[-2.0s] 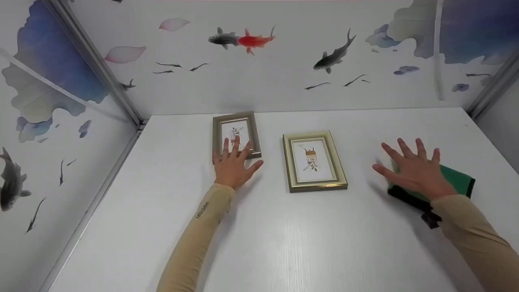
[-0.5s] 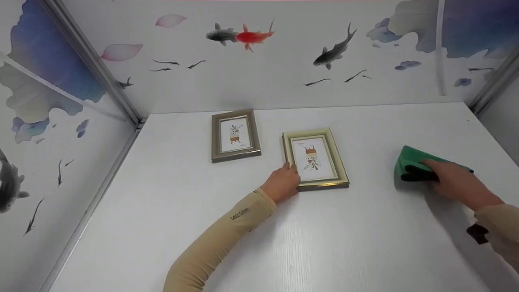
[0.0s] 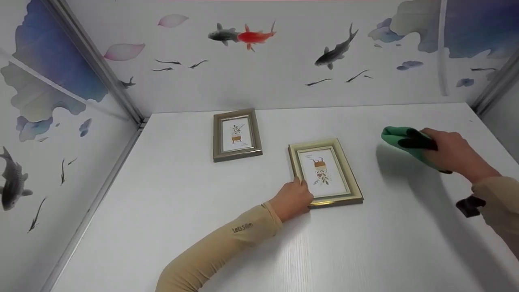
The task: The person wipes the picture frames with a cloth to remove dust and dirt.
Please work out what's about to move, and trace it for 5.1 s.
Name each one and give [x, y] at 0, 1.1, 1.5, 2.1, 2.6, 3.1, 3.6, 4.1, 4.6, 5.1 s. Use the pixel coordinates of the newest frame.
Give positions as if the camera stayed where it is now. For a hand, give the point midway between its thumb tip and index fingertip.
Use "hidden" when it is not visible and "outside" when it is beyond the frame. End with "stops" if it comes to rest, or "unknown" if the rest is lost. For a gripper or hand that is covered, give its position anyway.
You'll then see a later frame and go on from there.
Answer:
light gold picture frame: [324, 172] [335, 194] stops
green cloth with black trim: [412, 144] [337, 153] [320, 153] [300, 155] [333, 153] [338, 151] [301, 155] [307, 154] [346, 151] [349, 159]
left hand: [308, 199] [314, 220] stops
right hand: [422, 145] [347, 159] [328, 162] [307, 161] [342, 160] [342, 161] [307, 161] [315, 161] [355, 159] [342, 170]

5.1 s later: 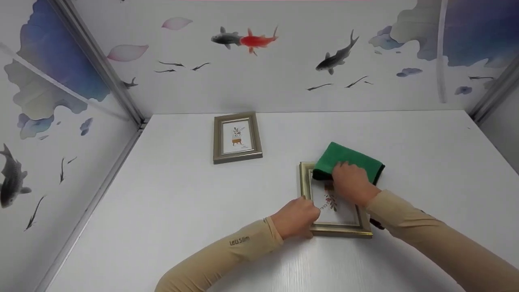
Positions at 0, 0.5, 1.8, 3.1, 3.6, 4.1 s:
green cloth with black trim: [349, 163] [308, 166] [343, 164] [352, 157] [358, 184] [359, 187]
right hand: [341, 174] [309, 175] [335, 177] [357, 165] [365, 197] [370, 200]

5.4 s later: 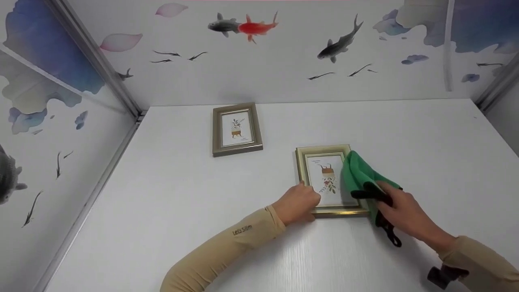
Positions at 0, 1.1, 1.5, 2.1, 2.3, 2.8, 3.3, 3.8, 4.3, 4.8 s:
green cloth with black trim: [366, 182] [353, 171] [344, 150] [356, 182] [360, 195] [352, 165] [352, 150] [320, 155] [324, 163] [353, 168]
right hand: [376, 190] [362, 180] [353, 159] [371, 193] [378, 203] [364, 174] [350, 168] [322, 170] [333, 175] [348, 187]

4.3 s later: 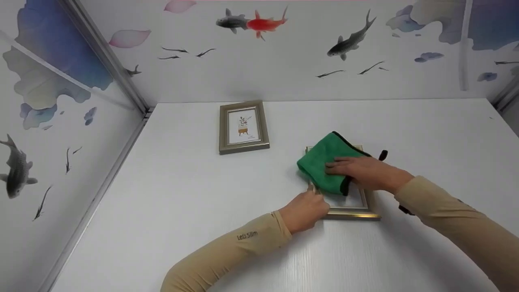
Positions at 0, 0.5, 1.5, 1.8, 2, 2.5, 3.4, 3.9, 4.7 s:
green cloth with black trim: [332, 163] [362, 169] [350, 172] [367, 182] [366, 185] [363, 186] [337, 183] [349, 189] [342, 199]
left hand: [320, 211] [321, 210] [320, 210] [319, 210] [324, 206] [317, 150] stops
right hand: [341, 176] [356, 188] [355, 190] [362, 203] [359, 207] [354, 207] [333, 198] [357, 205] [342, 215]

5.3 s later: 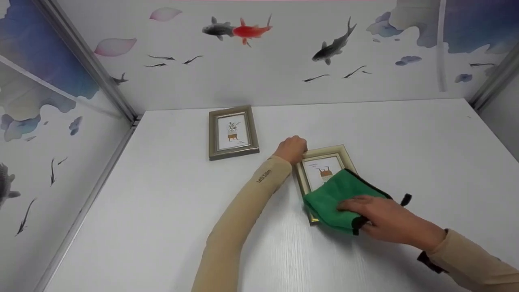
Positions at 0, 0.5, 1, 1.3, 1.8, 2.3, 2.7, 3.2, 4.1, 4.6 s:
light gold picture frame: [332, 182] [332, 182] [332, 181] [324, 173] stops
green cloth with black trim: [342, 200] [362, 198] [334, 205] [359, 185] [384, 194] [352, 213] [322, 223] [376, 202] [316, 178] [309, 166]
left hand: [308, 153] [307, 151] [307, 150] [298, 148] stops
right hand: [352, 214] [359, 214] [342, 217] [366, 200] [380, 214] [347, 222] [330, 235] [378, 214] [309, 187] [305, 178]

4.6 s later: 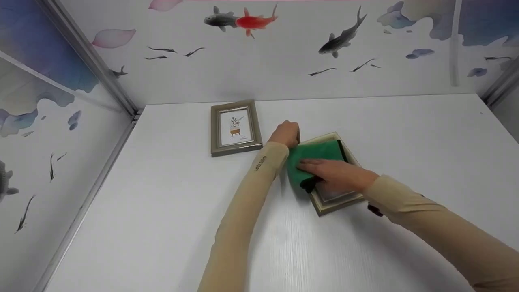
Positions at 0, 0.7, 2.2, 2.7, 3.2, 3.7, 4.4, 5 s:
light gold picture frame: [329, 173] [331, 173] [331, 170] [332, 170] [331, 170] [332, 170] [333, 171] [355, 196]
green cloth with black trim: [315, 164] [331, 194] [337, 202] [312, 166] [321, 184] [343, 210] [385, 171] [361, 149]
left hand: [301, 144] [302, 143] [303, 140] [302, 141] [302, 142] [305, 144] [335, 209] [328, 222]
right hand: [309, 176] [326, 208] [322, 219] [302, 182] [308, 200] [340, 226] [400, 174] [366, 146]

